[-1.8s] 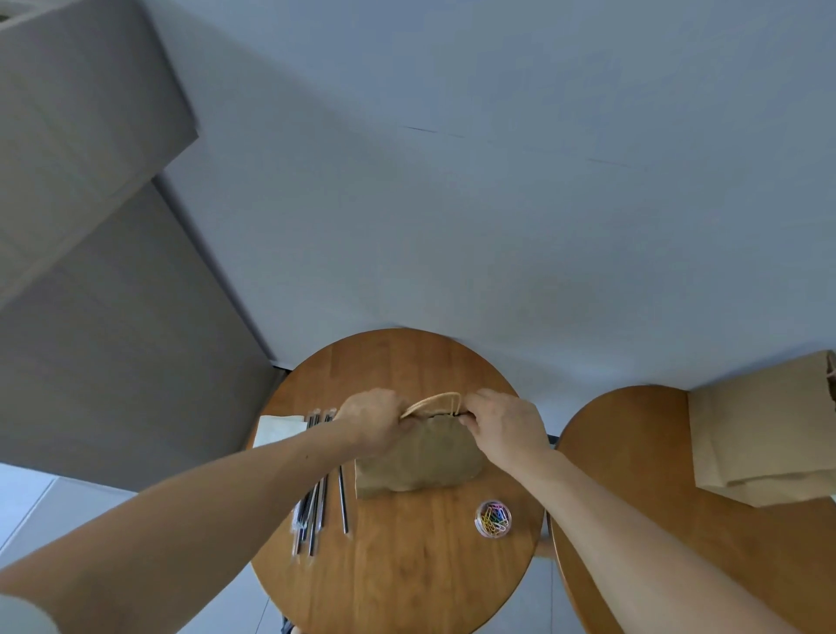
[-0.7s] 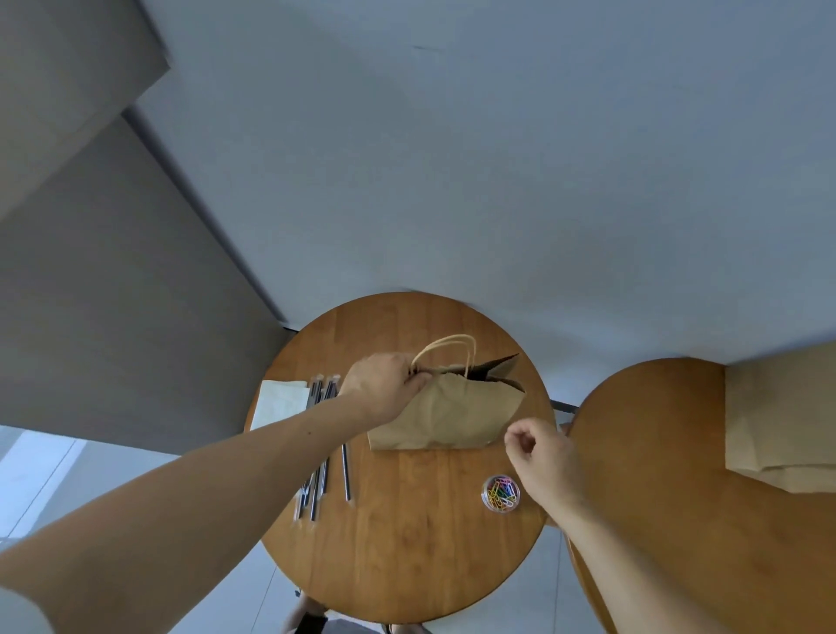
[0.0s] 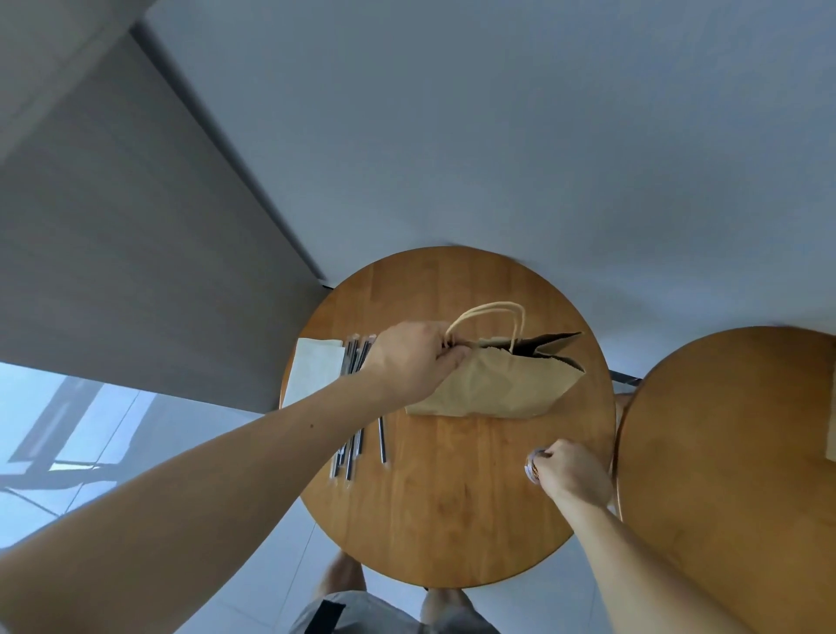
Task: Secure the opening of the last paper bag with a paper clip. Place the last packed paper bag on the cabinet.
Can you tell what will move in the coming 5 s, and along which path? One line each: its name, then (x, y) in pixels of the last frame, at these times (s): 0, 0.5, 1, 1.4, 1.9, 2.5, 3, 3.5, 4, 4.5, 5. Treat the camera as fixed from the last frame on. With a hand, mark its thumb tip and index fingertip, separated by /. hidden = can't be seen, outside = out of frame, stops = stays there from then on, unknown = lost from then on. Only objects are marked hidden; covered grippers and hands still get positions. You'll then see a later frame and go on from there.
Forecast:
brown paper bag with handles: (496, 378) (481, 378) (465, 385) (465, 383) (466, 380) (466, 382) (472, 380) (470, 379) (427, 330) outside hidden
yellow paper clip: hidden (505, 394) (488, 336) (479, 321) (472, 326) (470, 339) (461, 354) (460, 352) (398, 258) hidden hidden
left hand: (462, 341)/(464, 344) (467, 336)/(469, 340) (464, 334)/(465, 335) (464, 324)/(466, 324) (458, 323)/(462, 328) (459, 326)/(462, 333) (438, 365)/(440, 332) (405, 373)/(404, 375) (326, 301)/(337, 298) outside unknown
right hand: (546, 454)/(542, 471) (504, 400)/(505, 392) (487, 346)/(488, 335) (482, 322)/(480, 317) (477, 324)/(477, 319) (474, 329)/(480, 328) (538, 356)/(570, 294) (534, 360)/(532, 354) (509, 270)/(514, 282) outside unknown

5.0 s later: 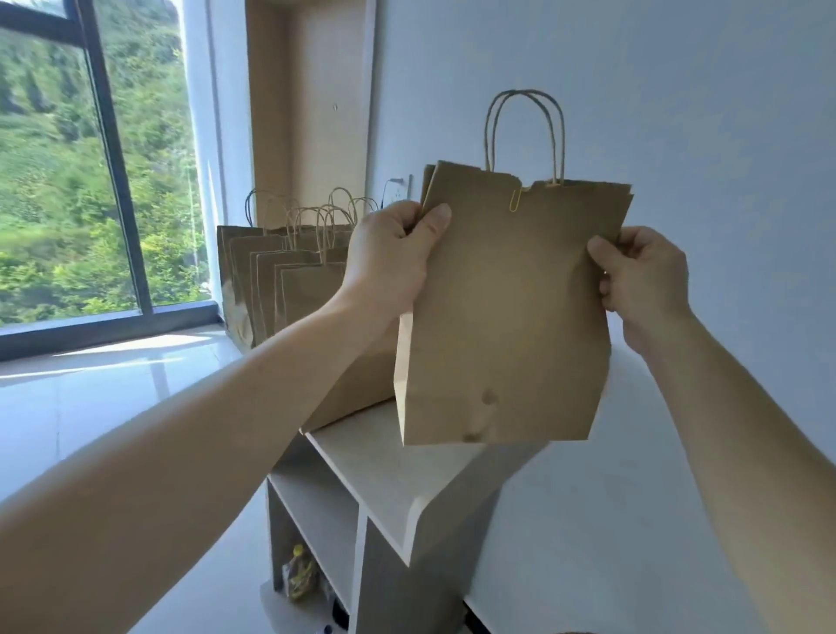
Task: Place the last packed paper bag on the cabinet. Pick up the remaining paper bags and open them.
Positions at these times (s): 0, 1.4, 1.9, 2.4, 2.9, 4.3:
brown paper bag with handles: (509, 307) (473, 331) (482, 329) stops
yellow paper clip: (516, 199) (472, 276) (484, 283) hidden hidden hidden
left hand: (441, 208)/(422, 250) (438, 295)/(426, 313) (457, 307)/(449, 252) (545, 402)/(537, 372) outside outside
right hand: (593, 236)/(599, 241) (507, 283)/(508, 282) (518, 298)/(528, 286) (608, 425)/(627, 405) outside unknown

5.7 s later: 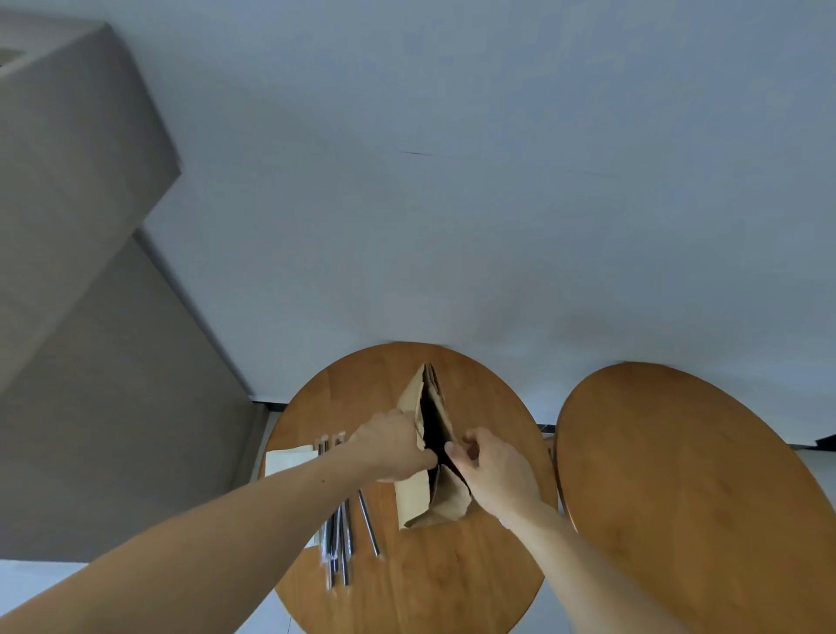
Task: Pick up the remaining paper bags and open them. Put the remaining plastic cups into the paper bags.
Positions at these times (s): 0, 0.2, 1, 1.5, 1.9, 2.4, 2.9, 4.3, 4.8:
brown paper bag with handles: (431, 455) (438, 449) (459, 463) (436, 470) stops
clear lidded plastic cup: outside outside outside outside outside outside outside (381, 232) (452, 356)
left hand: (436, 452)/(414, 426) (442, 438)/(415, 433) (440, 460)/(402, 458) (414, 448)/(405, 374) (268, 308)/(244, 245) outside outside (307, 255)/(306, 212) (393, 438)/(393, 383)
right hand: (449, 442)/(463, 434) (454, 440)/(465, 430) (480, 463)/(491, 431) (466, 396)/(460, 354) (342, 311)/(337, 267) outside outside (352, 217)/(365, 146) (438, 349)/(442, 292)

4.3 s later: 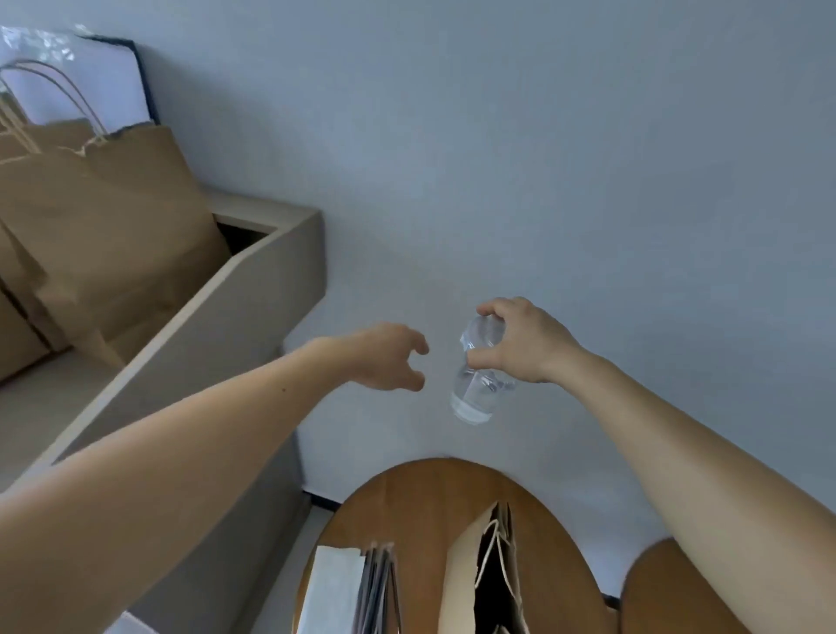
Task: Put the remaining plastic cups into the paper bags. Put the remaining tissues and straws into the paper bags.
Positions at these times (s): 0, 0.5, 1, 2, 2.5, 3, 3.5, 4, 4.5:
brown paper bag with handles: (483, 578) (483, 578) (498, 625) (505, 599) (504, 604) (495, 600) stops
clear lidded plastic cup: (482, 371) (523, 486) (513, 517) (471, 611) (464, 621) (492, 604) stops
left hand: (423, 379)/(424, 345) (458, 558)/(460, 501) (469, 567)/(459, 592) (440, 572)/(440, 588) (447, 576)/(446, 591) (443, 584)/(427, 581) (342, 528)/(342, 538) (316, 556)/(317, 552) (314, 563)/(312, 554)
right hand: (465, 358)/(477, 307) (512, 476)/(518, 423) (505, 509)/(509, 452) outside/(466, 571) outside/(464, 583) (502, 527)/(517, 538) (375, 540)/(378, 550) (353, 562)/(363, 554) (355, 564)/(355, 561)

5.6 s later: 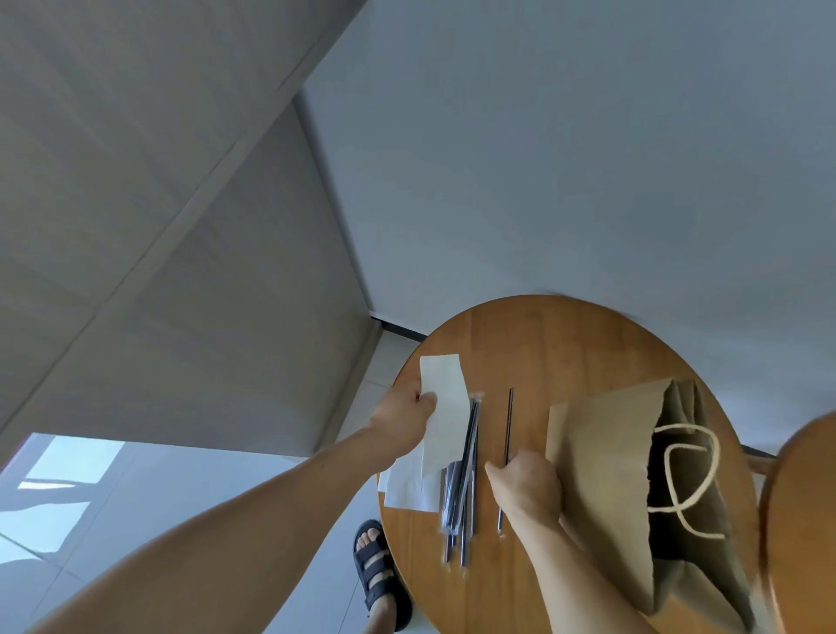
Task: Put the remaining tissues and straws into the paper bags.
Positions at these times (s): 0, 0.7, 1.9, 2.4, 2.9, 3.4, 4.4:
brown paper bag with handles: (643, 497) (643, 497) (627, 502) (619, 505) (643, 514) (638, 496) (624, 492)
white tissue: (444, 410) (567, 320) outside (663, 350) (637, 478) (598, 486) (683, 532)
wrapped black straw: (506, 457) (552, 350) (819, 314) (661, 374) (645, 494) (608, 500) hidden
left hand: (429, 393)/(434, 401) (555, 301)/(562, 305) (664, 528)/(610, 471) (573, 439)/(572, 467) (587, 451)/(581, 478) (574, 455)/(573, 471) (716, 574)/(672, 504)
right hand: (496, 459)/(508, 467) (534, 371)/(550, 362) (791, 309)/(800, 301) (650, 373)/(650, 342) (658, 499)/(652, 496) (603, 465)/(600, 476) (741, 463)/(749, 528)

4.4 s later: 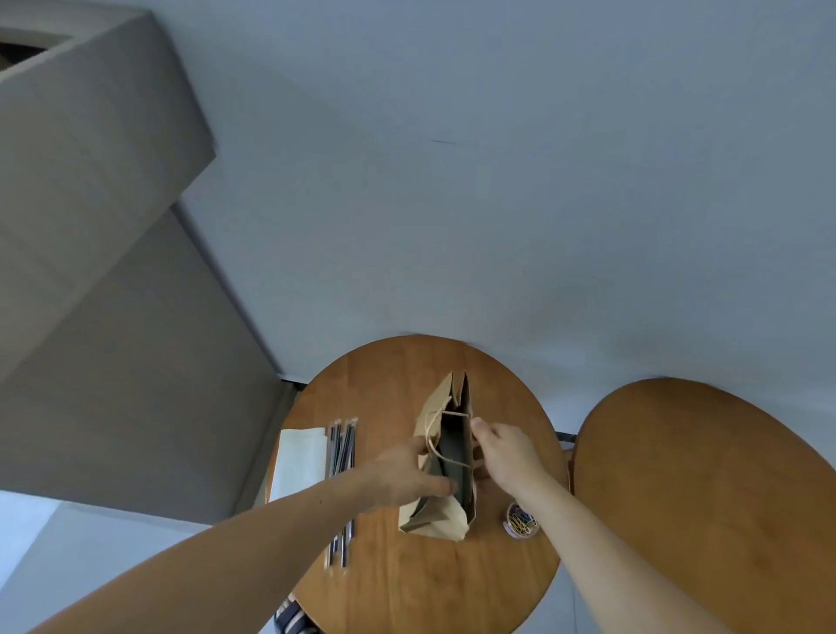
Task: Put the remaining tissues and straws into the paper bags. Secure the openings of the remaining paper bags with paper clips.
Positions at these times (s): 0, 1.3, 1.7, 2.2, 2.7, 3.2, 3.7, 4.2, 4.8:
brown paper bag with handles: (440, 464) (465, 456) (468, 450) (474, 446) (470, 448) (471, 450) (467, 454) (447, 464) (447, 463)
small paper clip: hidden hidden hidden hidden hidden hidden (509, 505) (454, 428) (444, 411)
left hand: (457, 486)/(447, 455) (444, 416)/(440, 422) (440, 414)/(438, 420) (435, 419)/(439, 433) (439, 417)/(440, 433) (439, 420)/(443, 431) (438, 422)/(440, 432) (439, 419)/(442, 425) (439, 412)/(439, 417)
right hand: (474, 415)/(481, 455) (495, 406)/(492, 400) (534, 501)/(536, 519) (522, 510)/(522, 522) (524, 516)/(524, 523) (519, 521)/(523, 515) (508, 503)/(509, 505) (455, 434)/(456, 433) (451, 410)/(452, 409)

